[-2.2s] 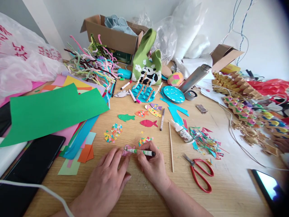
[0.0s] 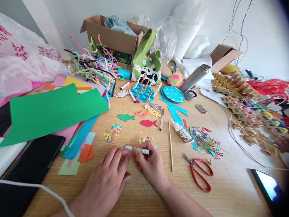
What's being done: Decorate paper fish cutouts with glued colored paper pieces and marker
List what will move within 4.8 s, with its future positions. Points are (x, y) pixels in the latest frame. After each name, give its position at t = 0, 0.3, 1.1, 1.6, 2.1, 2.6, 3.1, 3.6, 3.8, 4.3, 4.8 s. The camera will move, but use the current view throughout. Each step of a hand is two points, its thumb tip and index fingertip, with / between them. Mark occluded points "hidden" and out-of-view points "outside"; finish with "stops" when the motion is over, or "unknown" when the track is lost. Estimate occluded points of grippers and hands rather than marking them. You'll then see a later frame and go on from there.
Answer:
white marker with black end: (138, 149) (139, 150) (141, 150) (145, 150) (150, 150) (156, 148) (147, 152) (141, 152) stops
left hand: (125, 171)/(129, 153) (125, 171)/(128, 153) (125, 170)/(129, 153) (126, 169)/(129, 154) (126, 168)/(131, 154) (123, 159)/(125, 163) (114, 157)/(120, 165) (116, 148)/(122, 151) (112, 151)/(120, 157) (115, 155)/(124, 157) (116, 155)/(125, 157)
right hand: (135, 149)/(138, 152) (136, 147)/(139, 151) (138, 148)/(141, 153) (140, 148)/(143, 151) (145, 147)/(146, 150) (152, 145)/(152, 146) (144, 148)/(144, 152) (135, 151)/(139, 152) (135, 151)/(138, 153) (135, 149)/(139, 155) (135, 146)/(139, 154)

